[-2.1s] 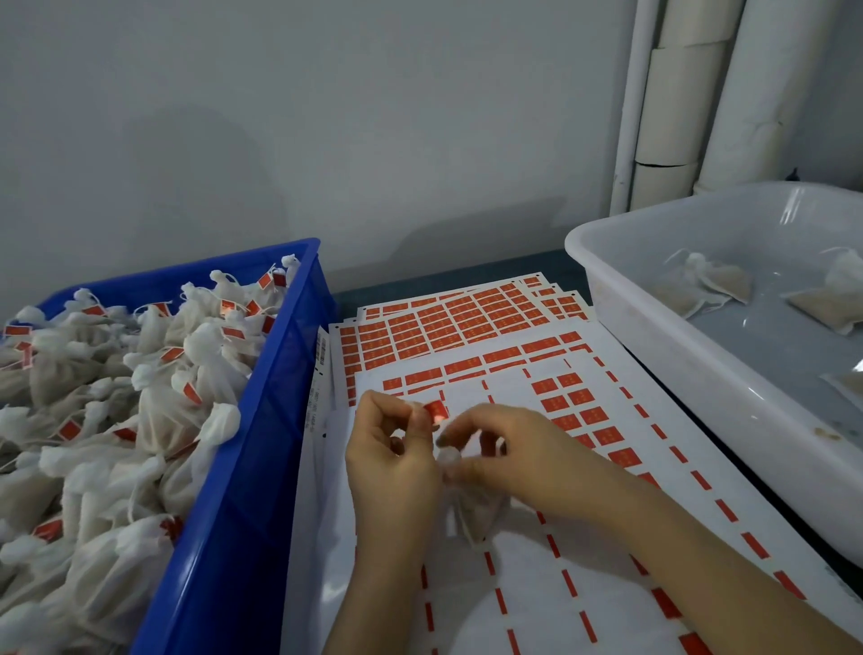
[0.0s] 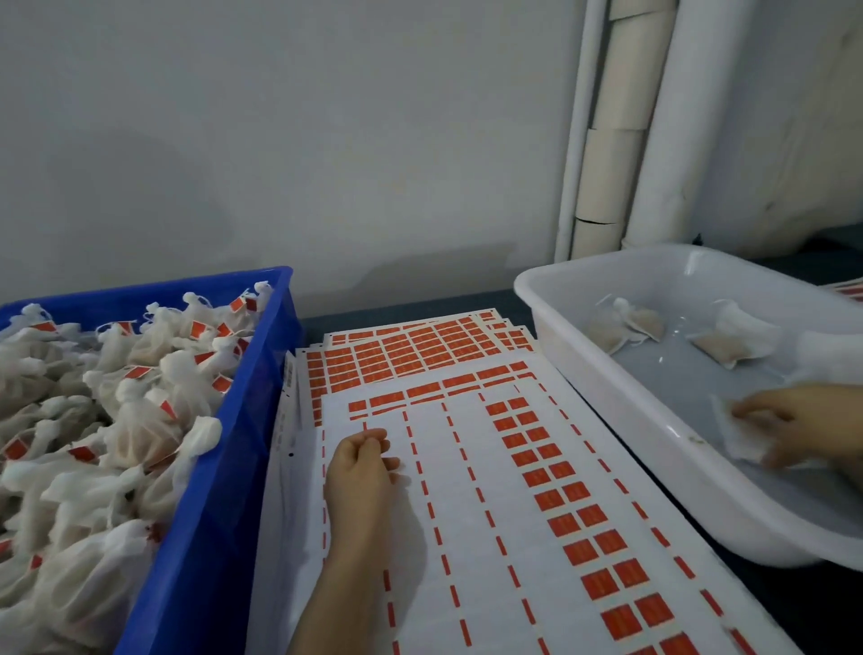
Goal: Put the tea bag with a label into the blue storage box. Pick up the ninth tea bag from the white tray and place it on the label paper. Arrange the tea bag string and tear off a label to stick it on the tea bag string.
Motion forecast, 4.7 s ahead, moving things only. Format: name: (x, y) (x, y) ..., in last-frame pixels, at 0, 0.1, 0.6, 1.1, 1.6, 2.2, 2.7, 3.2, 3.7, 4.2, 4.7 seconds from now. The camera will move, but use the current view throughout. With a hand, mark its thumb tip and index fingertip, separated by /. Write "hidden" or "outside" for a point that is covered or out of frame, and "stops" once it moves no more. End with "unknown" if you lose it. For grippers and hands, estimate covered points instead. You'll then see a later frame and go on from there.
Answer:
white tea bag with string: (752, 432) (730, 434) (703, 445) (717, 448) (665, 312) (448, 444) (417, 430) (432, 447) (454, 445) (439, 442) (438, 450)
left hand: (370, 429)/(383, 431) (374, 429)/(385, 433) (376, 430)/(385, 426) (376, 430)/(385, 426) (383, 427)/(396, 422) (442, 409)/(450, 417) (420, 426)/(419, 441) (431, 457)/(434, 440) (448, 419)/(431, 394) (442, 418)/(429, 413) (454, 419)/(441, 411)
right hand: (777, 475)/(736, 415) (746, 483)/(698, 418) (682, 448)/(650, 401) (674, 426)/(676, 424) (655, 244)/(657, 266) (441, 385)/(448, 379) (413, 443)/(434, 420) (402, 446)/(407, 431) (458, 402)/(457, 399) (456, 405)/(453, 394) (453, 411)/(456, 406)

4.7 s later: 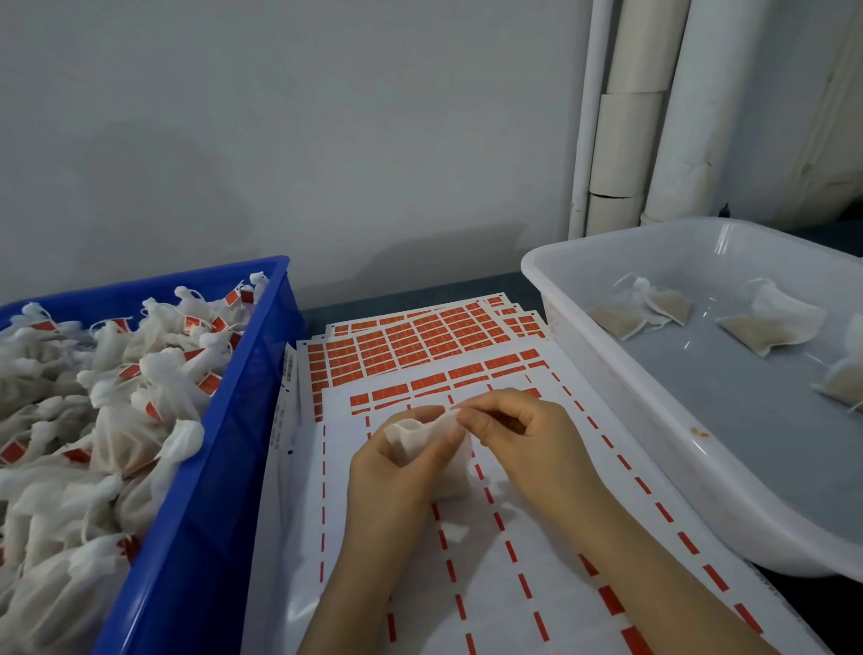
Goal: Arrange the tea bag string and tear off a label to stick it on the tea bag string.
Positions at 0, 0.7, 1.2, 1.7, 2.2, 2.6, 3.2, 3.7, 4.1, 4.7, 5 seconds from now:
white tea bag with string: (438, 452) (446, 484) (449, 469) (440, 461) (411, 448) (450, 468) (445, 472) (433, 456) (443, 458) (452, 487) (464, 489)
left hand: (456, 417)/(443, 408) (459, 440)/(457, 429) (477, 443)/(485, 461) (464, 439)/(485, 460) (410, 409)/(440, 433) (460, 472)/(458, 478) (423, 441)/(419, 424) (418, 440)/(417, 450) (425, 416)/(446, 408) (439, 440)/(452, 444) (451, 439)/(469, 448)
right hand: (455, 409)/(458, 403) (496, 374)/(480, 377) (495, 376)/(487, 391) (482, 394)/(463, 407) (440, 434)/(434, 450) (437, 473)/(450, 485) (431, 470)/(448, 472) (434, 462)/(441, 456) (440, 430)/(444, 442) (443, 432)/(438, 431) (448, 428)/(442, 425)

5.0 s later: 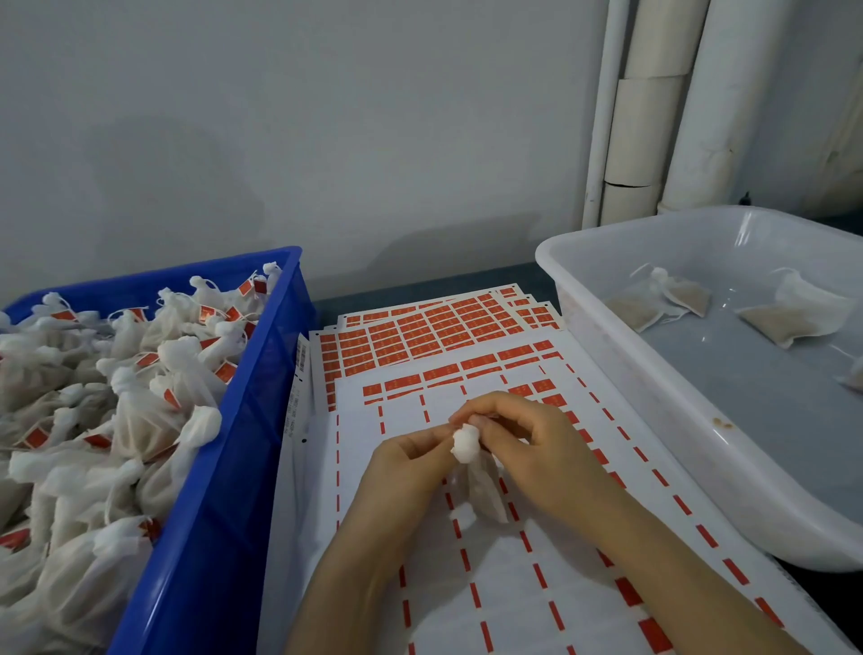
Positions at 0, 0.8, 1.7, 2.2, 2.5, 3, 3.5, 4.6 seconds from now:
white tea bag with string: (479, 478) (462, 466) (456, 472) (462, 457) (467, 453) (484, 477) (514, 532) (480, 551)
left hand: (465, 428)/(484, 438) (455, 407)/(465, 405) (437, 398)/(469, 399) (483, 420)/(476, 397) (494, 449)/(495, 412) (511, 436)/(515, 415) (517, 475)/(531, 438) (489, 419)/(504, 430)
right hand: (462, 417)/(456, 414) (467, 404)/(461, 425) (479, 411)/(474, 413) (514, 375)/(482, 363) (531, 369)/(499, 360) (537, 358)/(516, 355) (494, 387)/(489, 404) (505, 397)/(517, 373)

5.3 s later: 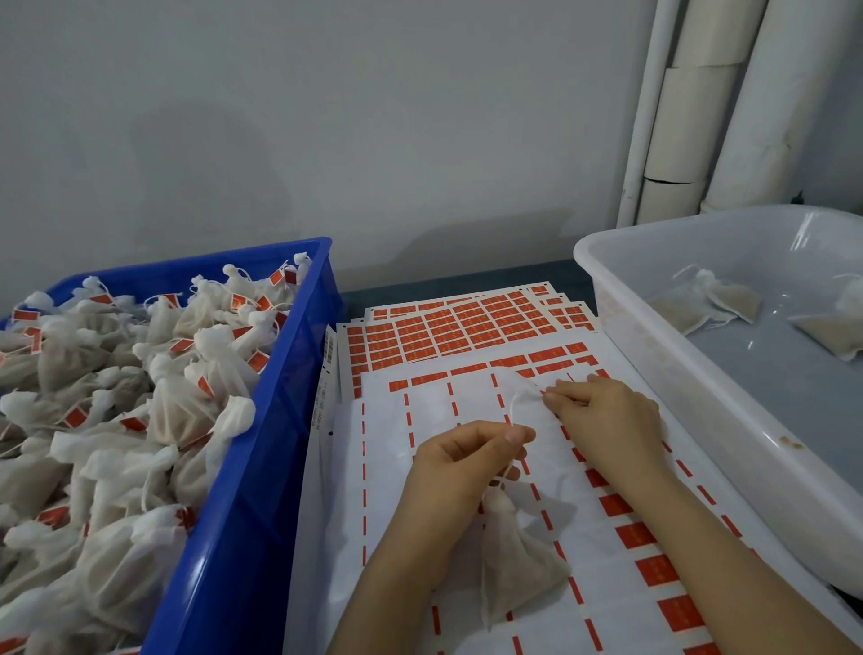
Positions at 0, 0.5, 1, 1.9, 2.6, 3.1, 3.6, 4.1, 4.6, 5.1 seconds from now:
white tea bag with string: (515, 562) (516, 563) (515, 562) (515, 556) (518, 549) stops
small red label: (553, 396) (555, 395) (554, 395) (607, 357) (507, 406) (497, 416) (504, 415) (505, 402) (489, 410) (486, 414)
left hand: (516, 416)/(536, 429) (517, 418)/(539, 433) (516, 419)/(530, 420) (470, 399)/(484, 389) (468, 397)/(479, 391) (482, 402)/(498, 387) (484, 404)/(506, 390) (505, 406)/(509, 375) (478, 404)/(475, 376) (496, 411)/(471, 396)
right hand: (548, 387)/(557, 379) (563, 380)/(563, 383) (549, 383)/(558, 381) (611, 348)/(606, 352) (512, 403)/(491, 385) (496, 416)/(498, 350) (490, 411)/(498, 355) (507, 408)/(505, 356) (502, 396)/(498, 379) (508, 405)/(502, 396)

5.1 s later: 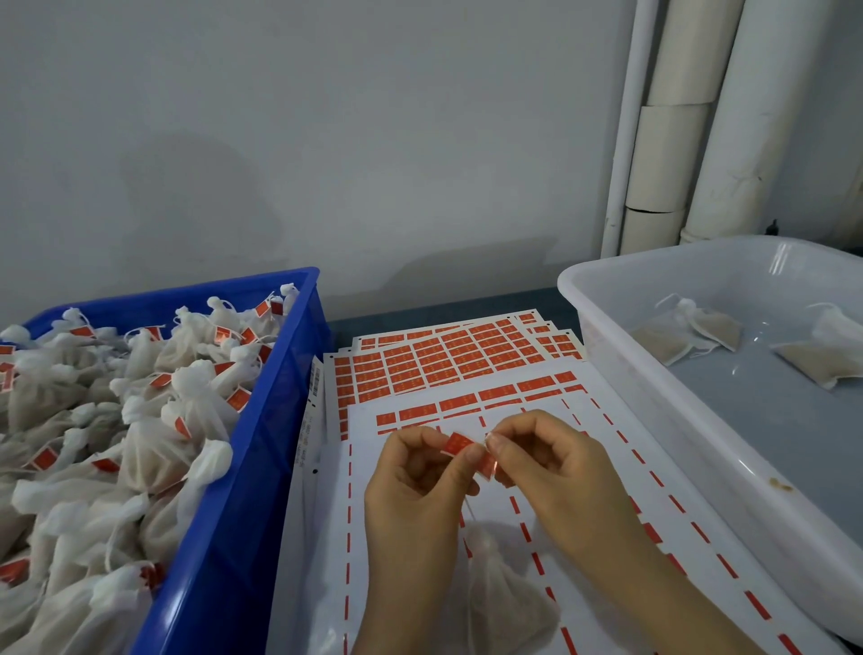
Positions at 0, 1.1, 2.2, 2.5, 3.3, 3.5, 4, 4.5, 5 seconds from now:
small red label: (472, 454) (486, 453) (485, 456) (489, 447) (472, 448) (469, 445) (471, 441) stops
left hand: (482, 450)/(458, 434) (493, 464)/(477, 453) (496, 465)/(482, 433) (495, 470)/(486, 436) (457, 439)/(462, 430) (455, 435)/(460, 429) (459, 441)/(463, 432) (462, 442)/(467, 435) (463, 441)/(471, 437)
right hand: (494, 445)/(489, 434) (488, 434)/(498, 441) (492, 437)/(496, 435) (490, 434)/(500, 407) (462, 461)/(489, 437) (468, 456)/(496, 448) (468, 452)/(486, 448) (476, 442)/(487, 447) (479, 441)/(490, 446)

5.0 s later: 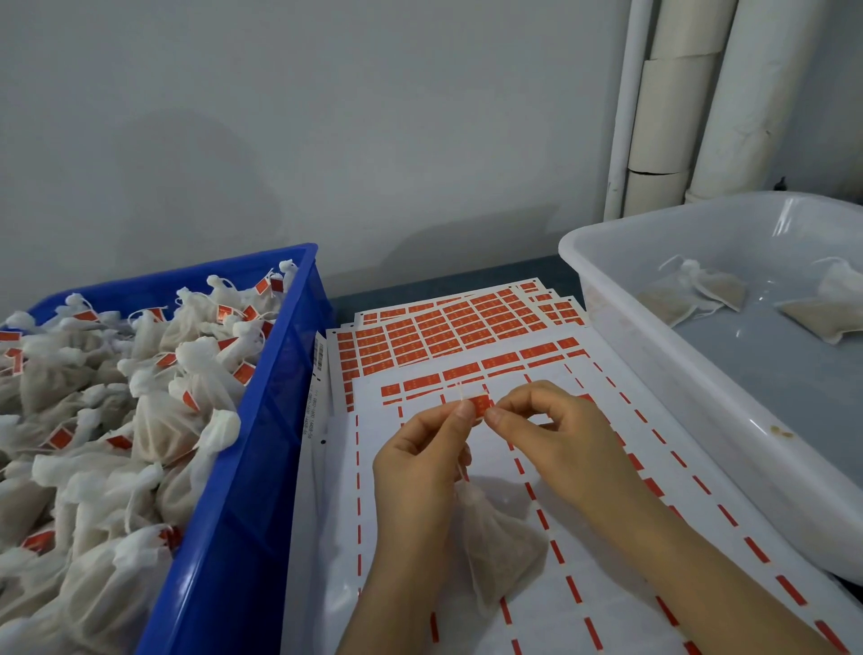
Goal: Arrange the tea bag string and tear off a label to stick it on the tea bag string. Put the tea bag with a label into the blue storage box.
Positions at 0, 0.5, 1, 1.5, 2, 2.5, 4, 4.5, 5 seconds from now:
white tea bag with string: (499, 547) (498, 546) (499, 546) (501, 547) (501, 547) (499, 541) (227, 354) (221, 365) (227, 370)
small red label: (480, 405) (478, 405) (484, 406) (483, 425) (486, 423) (450, 428) hidden hidden hidden
left hand: (466, 403)/(474, 400) (459, 407)/(476, 407) (469, 411)/(476, 404) (466, 410)/(476, 411) (466, 409)/(475, 410) (431, 408)/(443, 413) unknown
right hand: (482, 404)/(493, 408) (476, 420)/(478, 391) (480, 408)/(489, 401) (481, 405)/(486, 405) (508, 391)/(487, 403) (459, 435)/(453, 441) (235, 330)/(245, 325) (215, 375)/(249, 346) (415, 353)/(389, 360)

